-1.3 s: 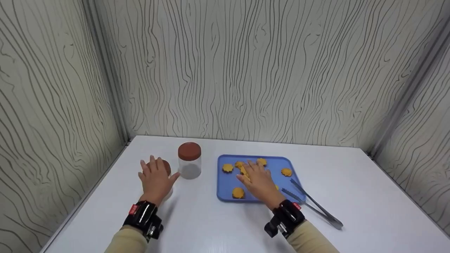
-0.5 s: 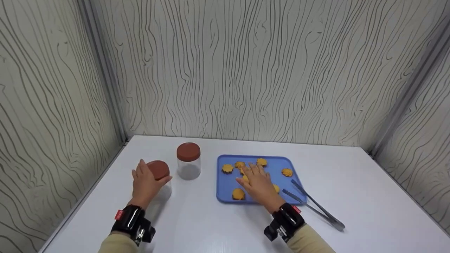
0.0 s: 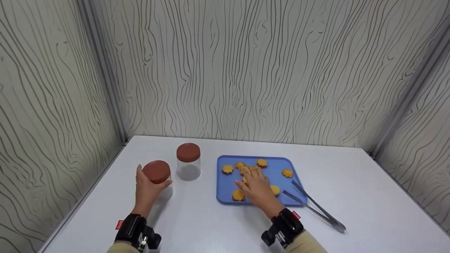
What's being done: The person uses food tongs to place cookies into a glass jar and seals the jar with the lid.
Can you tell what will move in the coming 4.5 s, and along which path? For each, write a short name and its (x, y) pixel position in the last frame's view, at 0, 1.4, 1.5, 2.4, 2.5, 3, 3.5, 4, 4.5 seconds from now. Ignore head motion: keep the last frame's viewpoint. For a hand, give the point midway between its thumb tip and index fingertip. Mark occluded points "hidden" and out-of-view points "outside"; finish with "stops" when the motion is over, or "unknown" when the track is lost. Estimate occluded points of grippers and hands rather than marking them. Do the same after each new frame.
clear glass jar: (161, 188) (186, 189) (188, 189) (195, 189) (196, 189) (199, 189) stops
red-brown jar lid: (156, 171) (185, 172) (186, 172) (194, 172) (195, 171) (198, 172) stops
left hand: (160, 178) (191, 184) (193, 184) (201, 184) (202, 184) (204, 184) stops
right hand: (244, 181) (243, 182) (243, 182) (243, 183) (243, 182) (238, 183) (230, 184) (223, 184) (220, 184)

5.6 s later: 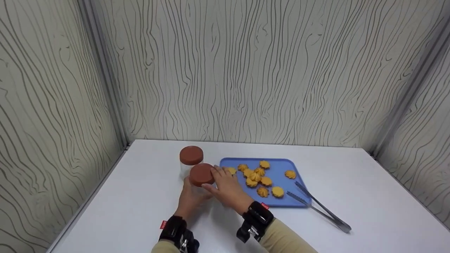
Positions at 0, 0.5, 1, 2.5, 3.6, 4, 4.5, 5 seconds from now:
red-brown jar lid: (202, 174) (202, 173) (202, 173) (203, 174) (204, 174) (205, 174) (208, 172) (224, 170)
right hand: (213, 182) (208, 181) (202, 181) (197, 179) (196, 182) (198, 185) (205, 182) (222, 179)

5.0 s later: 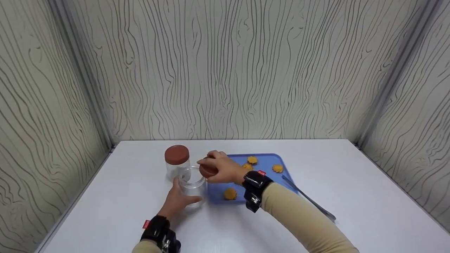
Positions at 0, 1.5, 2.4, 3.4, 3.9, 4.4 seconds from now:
red-brown jar lid: (210, 168) (256, 163) (278, 163) (304, 169) (310, 173) (313, 179)
right hand: (208, 177) (252, 170) (274, 169) (300, 174) (306, 177) (309, 184)

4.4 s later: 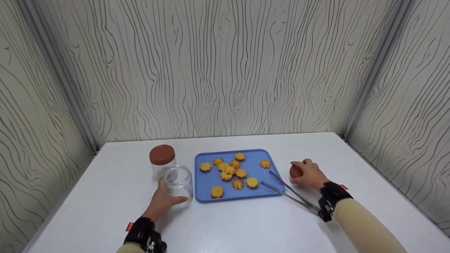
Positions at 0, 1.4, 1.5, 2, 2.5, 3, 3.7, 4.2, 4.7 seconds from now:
metal food tongs: (292, 194) (292, 194) (292, 194) (292, 194) (292, 194) (292, 194) (291, 193) (291, 184) (289, 177)
right hand: (296, 178) (300, 176) (300, 175) (297, 179) (297, 187) (292, 195) (296, 203) (294, 193) (295, 189)

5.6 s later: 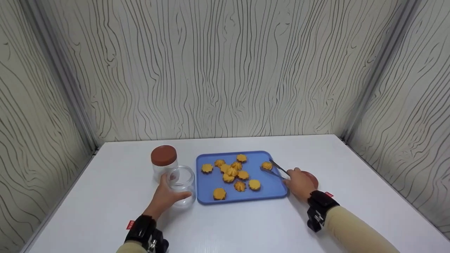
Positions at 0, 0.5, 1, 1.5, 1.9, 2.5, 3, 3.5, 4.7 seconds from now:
metal food tongs: (289, 178) (289, 177) (289, 173) (282, 170) (273, 166) (261, 164) (245, 163) (224, 167) (207, 174)
yellow flower-shaped cookie: (266, 166) (267, 165) (267, 160) (259, 156) (249, 151) (236, 150) (219, 151) (198, 156) (182, 166)
right hand: (290, 185) (290, 184) (290, 181) (284, 176) (276, 172) (264, 171) (249, 170) (229, 173) (213, 182)

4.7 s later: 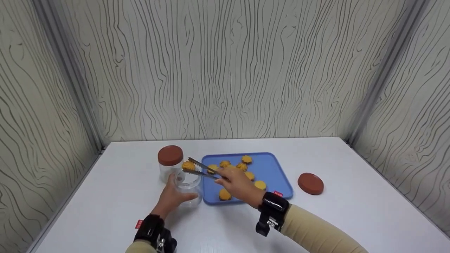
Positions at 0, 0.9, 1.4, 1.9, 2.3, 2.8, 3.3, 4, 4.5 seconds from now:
metal food tongs: (214, 174) (213, 175) (215, 173) (226, 173) (233, 175) (239, 178) (242, 180) (245, 186) (245, 191)
yellow flower-shaped cookie: (188, 166) (187, 168) (187, 193) stops
right hand: (220, 183) (218, 183) (221, 181) (231, 182) (238, 184) (245, 185) (248, 191) (250, 194) (251, 198)

